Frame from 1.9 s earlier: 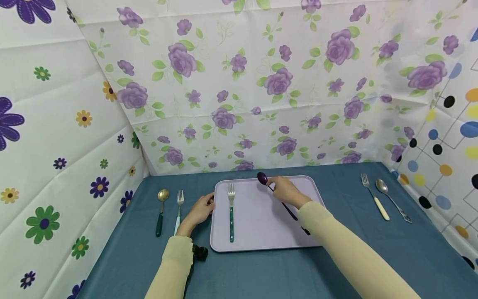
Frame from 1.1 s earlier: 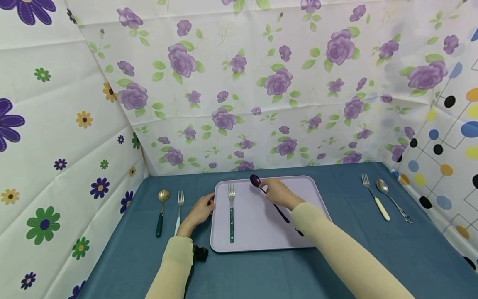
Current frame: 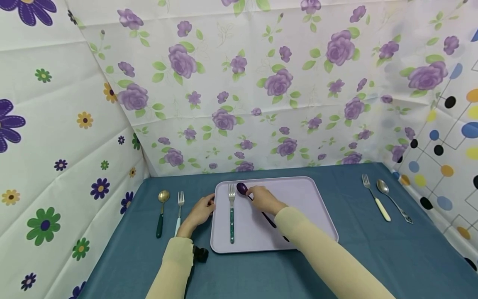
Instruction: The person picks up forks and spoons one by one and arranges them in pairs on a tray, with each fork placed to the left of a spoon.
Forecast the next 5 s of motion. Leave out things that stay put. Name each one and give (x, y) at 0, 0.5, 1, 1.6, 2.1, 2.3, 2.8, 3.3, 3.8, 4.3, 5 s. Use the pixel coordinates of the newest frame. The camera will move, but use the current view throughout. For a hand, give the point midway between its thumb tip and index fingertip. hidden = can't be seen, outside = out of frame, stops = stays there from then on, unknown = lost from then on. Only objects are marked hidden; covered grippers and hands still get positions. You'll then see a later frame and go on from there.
dark purple spoon: (257, 205) (255, 208) (248, 212) (245, 213) stops
right hand: (248, 197) (247, 199) (244, 201) (241, 205) (240, 206) (239, 206) (240, 205) (241, 206) (244, 194) (247, 192) (262, 186)

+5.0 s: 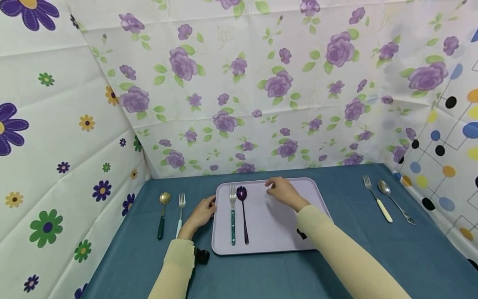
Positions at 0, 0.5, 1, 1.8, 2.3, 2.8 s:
right hand: (263, 188) (277, 179) (294, 174) (318, 175) (335, 176) (354, 177)

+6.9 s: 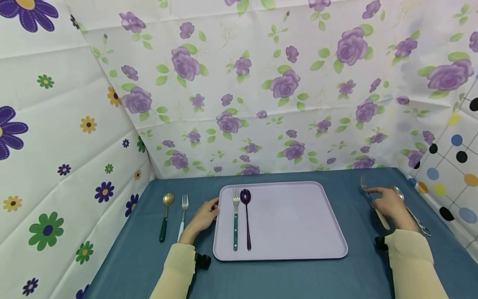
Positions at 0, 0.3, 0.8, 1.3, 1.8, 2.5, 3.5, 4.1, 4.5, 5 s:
cream-handled fork: (374, 205) (369, 203) (362, 201) (353, 201) (346, 200) (328, 197) (305, 199) (296, 202) (292, 204) (286, 207)
right hand: (367, 196) (362, 195) (354, 193) (343, 193) (336, 193) (318, 190) (296, 193) (289, 196) (284, 197) (279, 201)

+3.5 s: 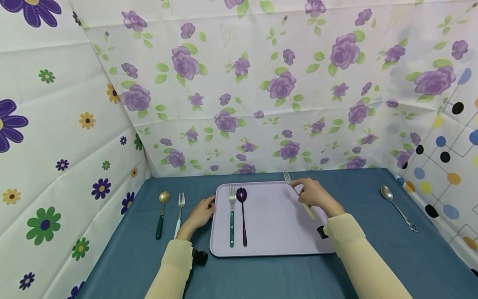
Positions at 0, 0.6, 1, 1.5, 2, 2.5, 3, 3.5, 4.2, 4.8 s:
cream-handled fork: (300, 197) (291, 199) (287, 201) (282, 204) (277, 207) (275, 209) (272, 213) (268, 213) (263, 216) (264, 217)
right hand: (291, 191) (284, 194) (280, 196) (275, 199) (271, 201) (269, 204) (267, 208) (264, 211) (260, 213) (260, 212)

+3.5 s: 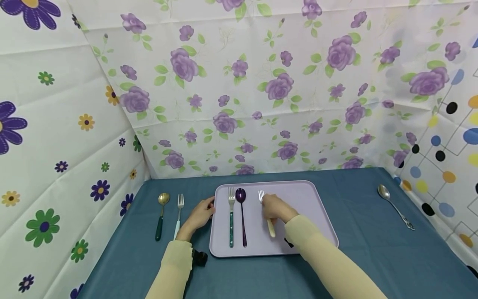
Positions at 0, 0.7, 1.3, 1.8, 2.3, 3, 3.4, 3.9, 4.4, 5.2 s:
right hand: (263, 211) (259, 213) (259, 212) (260, 209) (261, 208) (266, 196) (273, 188) (282, 184) (291, 181) (308, 177)

